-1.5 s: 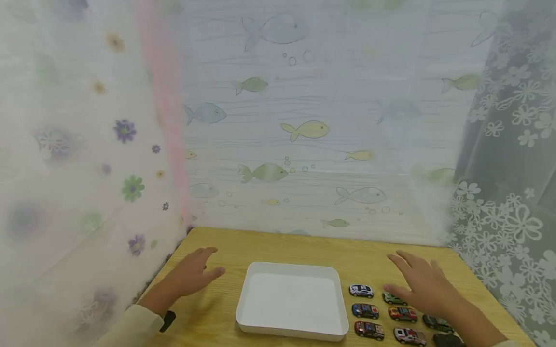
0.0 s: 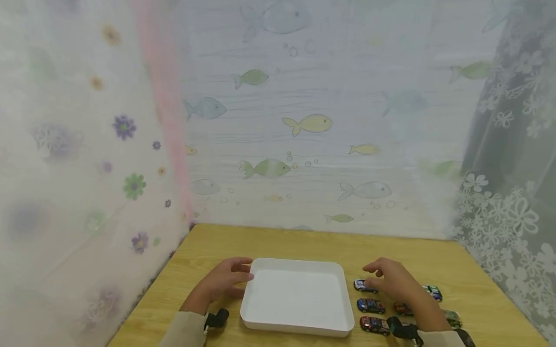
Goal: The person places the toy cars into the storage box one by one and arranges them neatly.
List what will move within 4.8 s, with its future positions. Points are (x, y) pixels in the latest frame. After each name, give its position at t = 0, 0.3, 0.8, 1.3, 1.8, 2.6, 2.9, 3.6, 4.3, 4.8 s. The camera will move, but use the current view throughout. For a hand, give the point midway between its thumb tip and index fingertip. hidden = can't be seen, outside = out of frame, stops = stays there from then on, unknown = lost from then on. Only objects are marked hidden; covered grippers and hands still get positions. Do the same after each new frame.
white and blue toy car: (364, 285) (364, 285) (367, 287) (361, 280) (355, 270) (316, 265) (303, 269) (282, 277) (271, 280) (269, 279)
right hand: (360, 277) (360, 280) (364, 287) (357, 282) (350, 272) (314, 267) (301, 271) (281, 278) (269, 279) (268, 279)

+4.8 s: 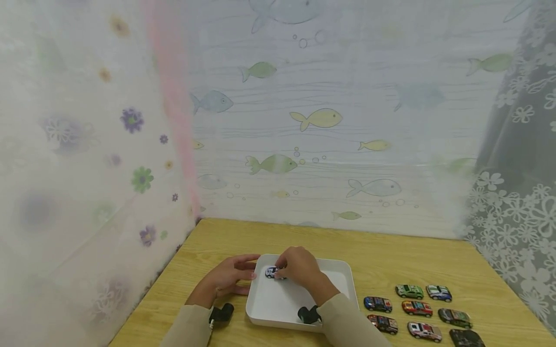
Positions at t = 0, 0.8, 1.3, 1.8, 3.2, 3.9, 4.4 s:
right hand: (273, 272) (273, 272) (279, 269) (295, 267) (361, 274) (367, 297) (365, 300)

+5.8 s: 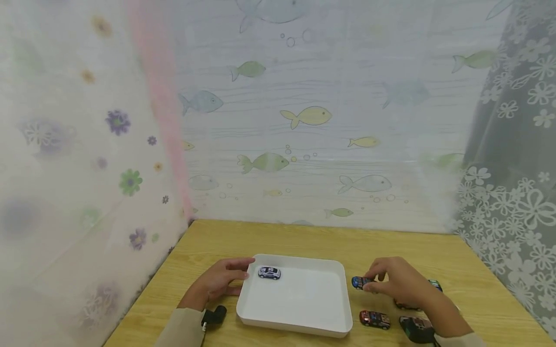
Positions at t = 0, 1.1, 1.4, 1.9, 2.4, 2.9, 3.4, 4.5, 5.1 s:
blue toy car with orange rear: (364, 283) (319, 271) (312, 269) (298, 271) (286, 278) (277, 280) (271, 285) stops
right hand: (359, 285) (317, 274) (308, 272) (296, 275) (284, 280) (276, 283) (270, 285) stops

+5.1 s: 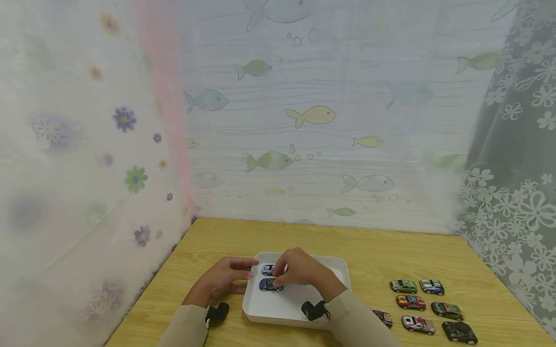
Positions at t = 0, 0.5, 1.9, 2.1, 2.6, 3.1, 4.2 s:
red and black toy car: (381, 318) (381, 318) (381, 318) (381, 318) (381, 318) (376, 318) (376, 306)
right hand: (271, 281) (284, 276) (346, 277) (352, 280) (363, 298) (371, 314) (370, 307)

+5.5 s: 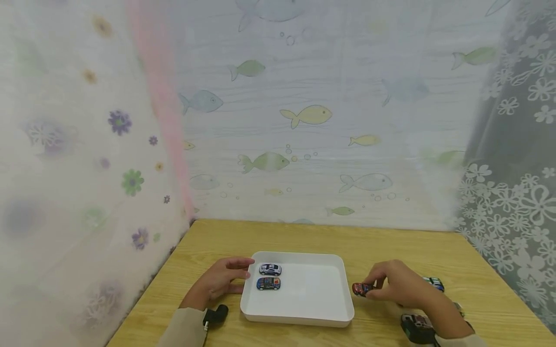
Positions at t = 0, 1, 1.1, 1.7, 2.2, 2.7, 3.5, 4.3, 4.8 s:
red and black toy car: (365, 290) (340, 270) (337, 267) (325, 268) (313, 275) (299, 284) (281, 297) (273, 306) (270, 310)
right hand: (360, 291) (338, 272) (335, 269) (323, 270) (312, 277) (297, 286) (281, 297) (272, 306) (268, 309)

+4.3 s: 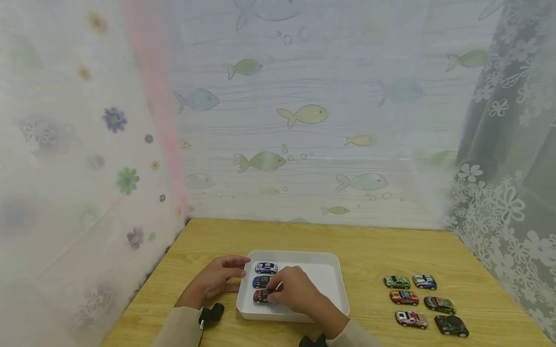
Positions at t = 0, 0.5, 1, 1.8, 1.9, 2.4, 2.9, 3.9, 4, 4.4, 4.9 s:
right hand: (265, 296) (261, 298) (262, 298) (293, 280) (300, 277) (331, 266) (359, 266) (388, 279) (390, 278) (398, 280) (391, 281)

